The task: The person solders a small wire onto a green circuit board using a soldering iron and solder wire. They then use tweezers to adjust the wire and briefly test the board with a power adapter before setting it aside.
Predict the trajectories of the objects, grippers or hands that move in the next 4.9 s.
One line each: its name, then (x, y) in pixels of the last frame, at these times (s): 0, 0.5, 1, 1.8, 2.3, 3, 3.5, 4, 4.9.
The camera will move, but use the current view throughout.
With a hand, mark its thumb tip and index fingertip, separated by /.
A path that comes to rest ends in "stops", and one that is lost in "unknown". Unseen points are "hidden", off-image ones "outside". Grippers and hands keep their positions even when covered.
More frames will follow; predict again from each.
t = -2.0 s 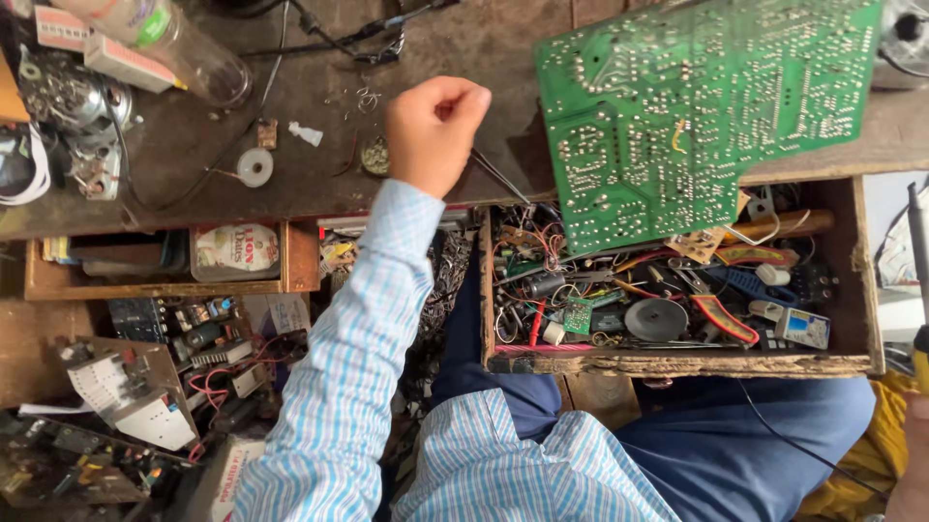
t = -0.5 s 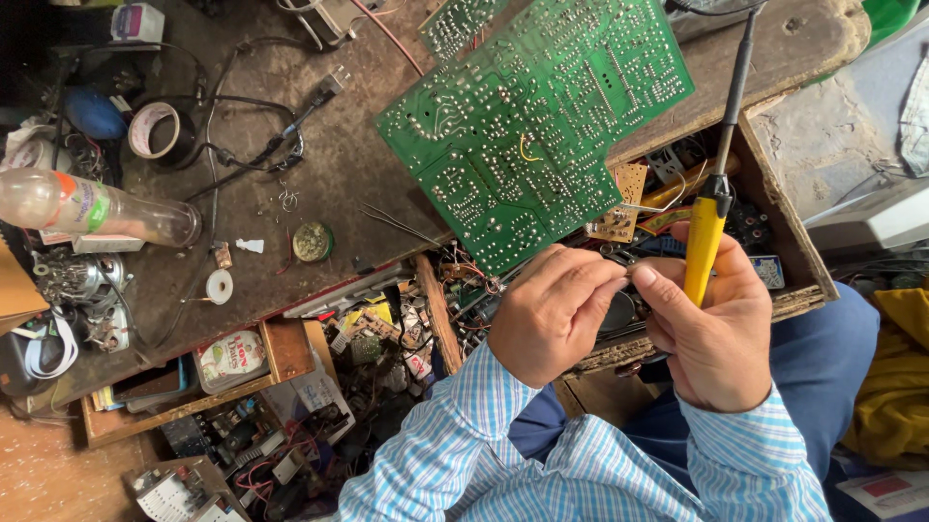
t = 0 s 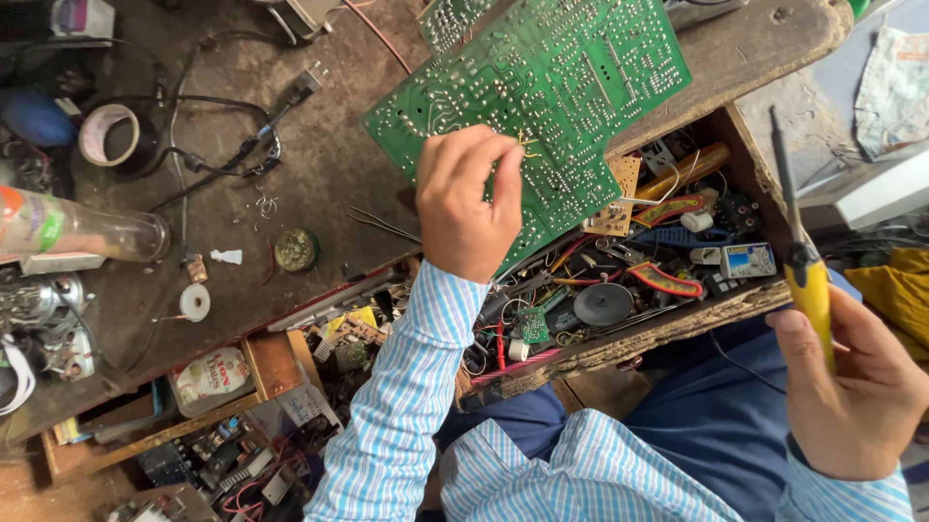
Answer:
yellow-handled soldering iron: (804, 267) (786, 286) (777, 289) (654, 259) (627, 249) (667, 185) (679, 186) (712, 255) (634, 243)
short piece of solder wire: hidden hidden hidden (545, 136) (544, 134) (601, 234) (603, 238) (583, 198) (548, 127)
left hand: (519, 152)/(513, 144) (523, 160)/(519, 155) (532, 160)/(527, 154) (537, 146)/(529, 140) (536, 142)/(528, 137) (573, 239)/(585, 225) (592, 245)/(593, 231) (532, 170)/(534, 157) (542, 130)/(534, 123)
right hand: (789, 311)/(816, 276) (768, 336)/(793, 302) (759, 335)/(788, 304) (664, 304)/(686, 270) (637, 292)/(654, 258) (624, 258)/(651, 216) (609, 247)/(649, 206) (693, 298)/(708, 258) (647, 287)/(666, 251)

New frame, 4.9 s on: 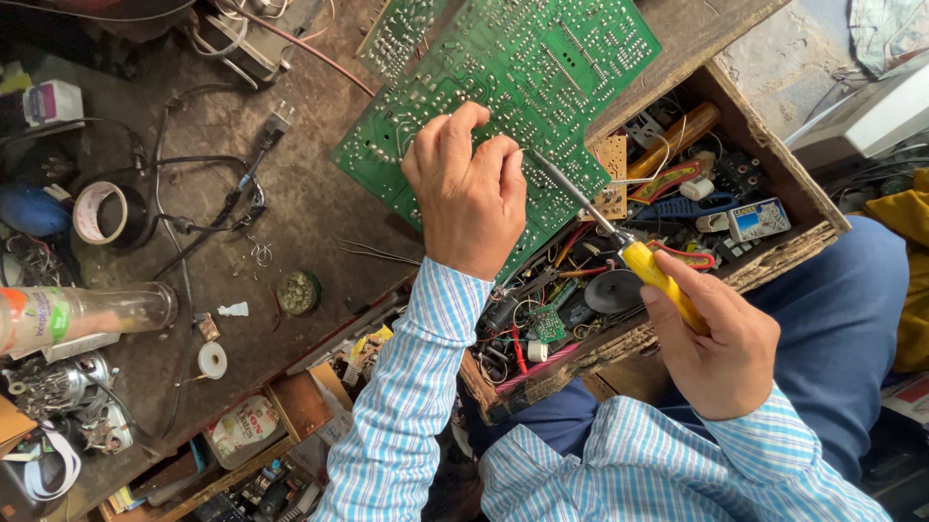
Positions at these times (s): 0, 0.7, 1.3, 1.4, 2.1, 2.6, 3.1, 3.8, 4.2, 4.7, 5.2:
yellow-handled soldering iron: (630, 251) (608, 258) (585, 274) (583, 275) (629, 256) (751, 248) (873, 273) outside (841, 248) (792, 139) outside
wooden drawer full of tools: (636, 244) (636, 244) (636, 244) (636, 244) (636, 244) (636, 244) (636, 244) (607, 244) (605, 247) (581, 233) (568, 243)
left hand: (517, 153)/(509, 148) (518, 151)/(509, 147) (518, 153)/(509, 148) (518, 152)/(509, 148) (516, 154)/(507, 149) (510, 157)/(505, 150) (503, 295)/(480, 291) (518, 398)/(495, 384) (521, 392)/(496, 383) (488, 334)/(461, 327) (501, 272)/(467, 253)
right hand: (650, 293)/(663, 255) (633, 301)/(628, 266) (604, 313)/(598, 284) (605, 312)/(594, 289) (657, 302)/(637, 279) (740, 300)/(744, 267) (839, 304)/(824, 284) outside/(896, 191) (814, 261)/(806, 247) (771, 166)/(759, 157) (749, 27)/(732, 31)

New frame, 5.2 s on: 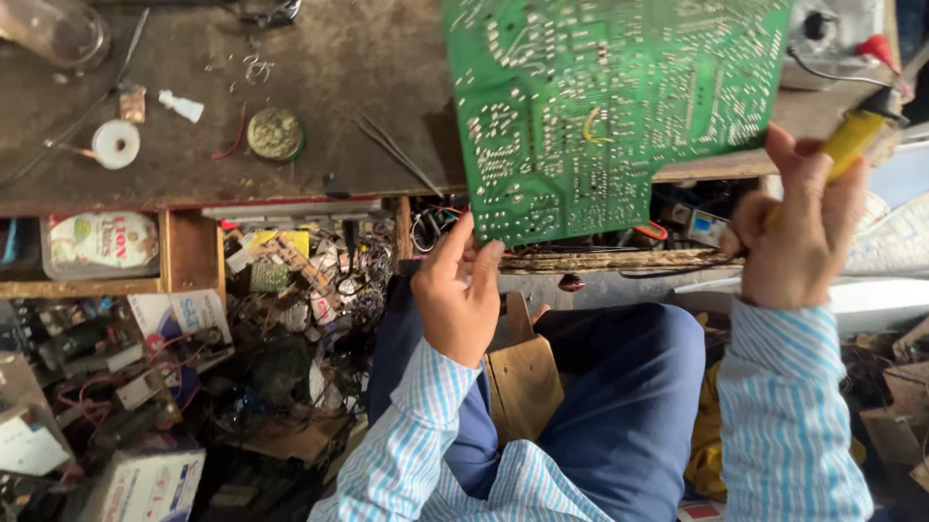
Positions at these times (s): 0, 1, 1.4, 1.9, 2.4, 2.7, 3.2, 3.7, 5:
large green circuit board: (607, 99) (585, 106) (585, 106) (585, 106) (585, 106) (585, 106) (585, 106) (592, 109) (597, 91)
yellow-handled soldering iron: (868, 119) (863, 286) (904, 296) (597, 286) hidden hidden hidden hidden hidden
metal tweezers: (398, 154) (392, 145) (363, 158) (377, 312) (407, 327) (495, 300) (675, 321) (651, 234) (603, 218)
left hand: (495, 241)/(473, 204) (348, 122)/(364, 118) (402, 169)/(380, 138) (411, 316)/(411, 303) (434, 336)/(439, 323) (496, 322)/(502, 309) (534, 249)/(527, 242) (543, 157)/(475, 62) (561, 164)/(475, 88)
right hand: (823, 163)/(804, 159) (843, 311)/(810, 293) (873, 366)/(928, 331) (585, 304)/(592, 289) (554, 212)/(559, 206) (550, 311)/(545, 300) (672, 309)/(618, 298) (608, 195)/(640, 195) (581, 162)/(600, 190)

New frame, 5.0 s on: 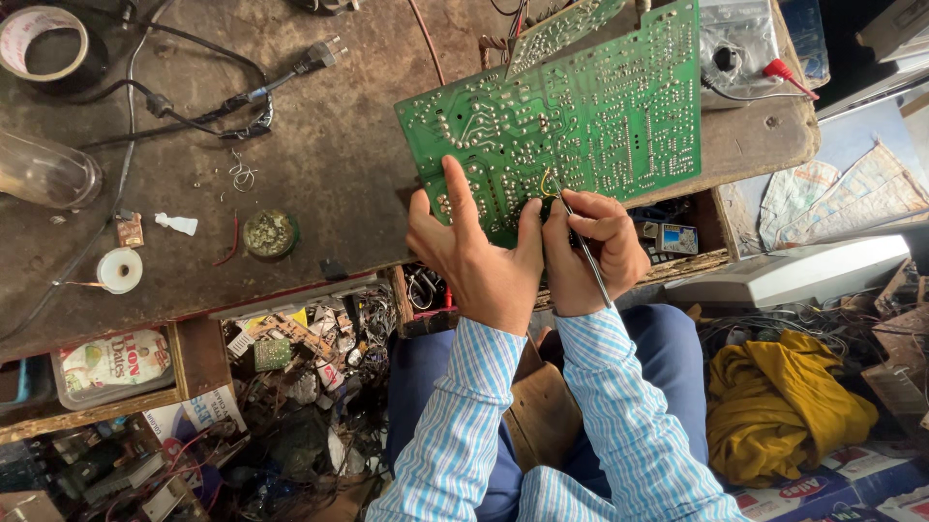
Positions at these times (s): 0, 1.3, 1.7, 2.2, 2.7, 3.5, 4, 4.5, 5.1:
metal tweezers: (585, 251) (581, 251) (581, 251) (581, 251) (717, 266) (737, 268) (616, 233) (591, 246) (592, 244)
left hand: (536, 206)/(447, 158) (537, 204)/(446, 157) (537, 205)/(446, 158) (535, 206)/(446, 157) (488, 249)/(411, 216) (521, 178)/(475, 134) (536, 161)/(464, 57) (537, 168)/(473, 60) (538, 167)/(477, 62)
right hand: (554, 202)/(576, 225) (553, 202)/(574, 227) (551, 205)/(572, 228) (552, 206)/(574, 229) (689, 256)/(698, 246) (704, 275)/(723, 255) (578, 203)/(607, 211) (560, 202)/(582, 224) (561, 199)/(582, 222)

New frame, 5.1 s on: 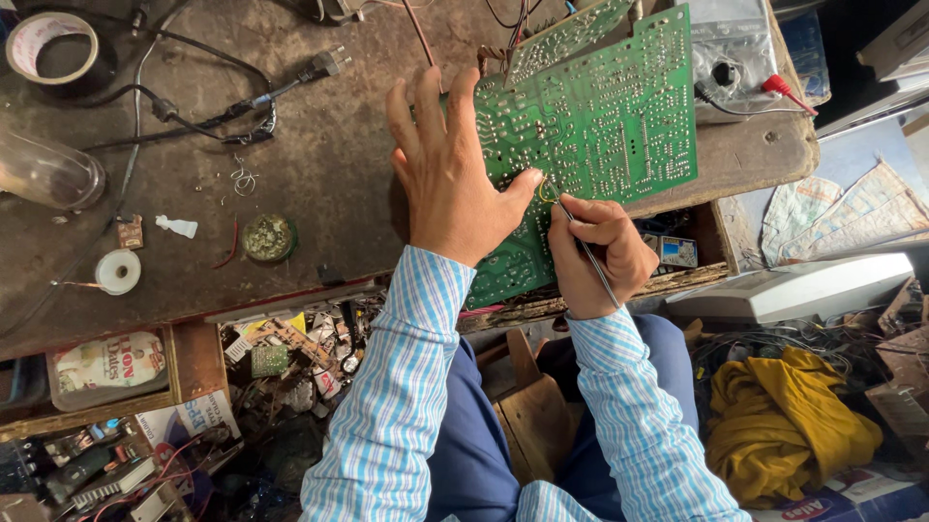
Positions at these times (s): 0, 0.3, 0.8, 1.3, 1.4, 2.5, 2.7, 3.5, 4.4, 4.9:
metal tweezers: (586, 252) (588, 260) (587, 256) (587, 252) (588, 252) (572, 259) (559, 257) (754, 258) (638, 185) (639, 184)
left hand: (533, 176)/(472, 71) (534, 176)/(470, 70) (531, 176)/(470, 74) (534, 176)/(472, 75) (535, 177)/(473, 75) (532, 179)/(470, 81) (533, 179)/(470, 80) (510, 182)/(437, 115) (545, 199)/(436, 98) (545, 196)/(438, 99)
right hand: (556, 207)/(577, 230) (556, 212)/(580, 239) (554, 209)/(578, 231) (555, 207)/(579, 232) (556, 207)/(580, 233) (547, 213)/(571, 239) (537, 217)/(561, 243) (700, 254)/(731, 245) (581, 185)/(631, 174) (581, 186)/(631, 172)

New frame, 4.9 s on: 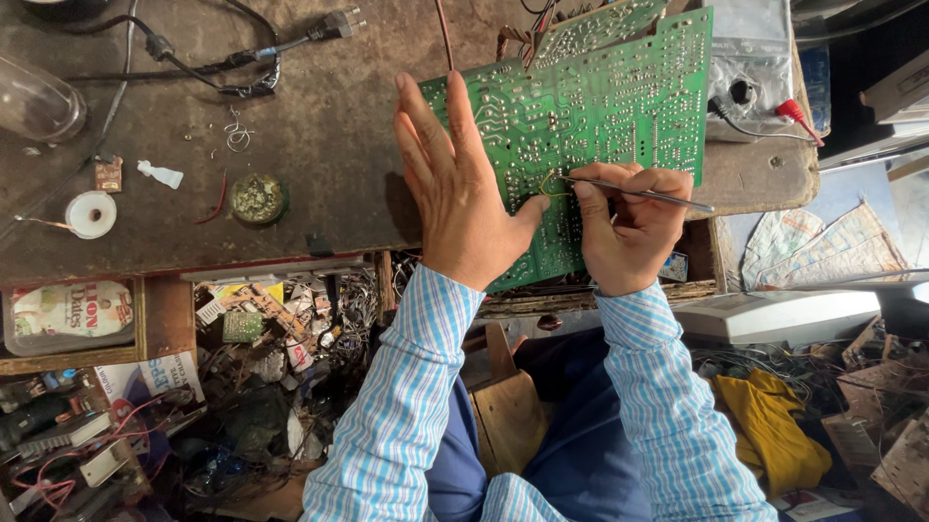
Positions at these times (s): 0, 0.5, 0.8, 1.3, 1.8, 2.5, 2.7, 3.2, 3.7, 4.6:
large green circuit board: (563, 151) (562, 149) (561, 150) (560, 150) (562, 152) (560, 155) (560, 155) (538, 171) (526, 178) (479, 191)
metal tweezers: (639, 193) (640, 190) (640, 188) (639, 185) (727, 257) (612, 262) hidden hidden hidden hidden
left hand: (545, 193)/(450, 77) (543, 195)/(449, 78) (544, 193)/(449, 76) (543, 196)/(446, 77) (545, 198)/(444, 76) (474, 258)/(436, 226) (438, 288)/(411, 260) (390, 257)/(380, 236) (445, 257)/(408, 250) (481, 217)/(468, 221)
right hand: (581, 187)/(634, 179) (584, 184)/(637, 177) (585, 184)/(636, 176) (582, 183)/(631, 173) (717, 249)/(742, 253) (667, 265)/(712, 251) (713, 234)/(728, 223) (661, 253)/(656, 238) (603, 308)/(597, 305) (527, 328)/(519, 321)

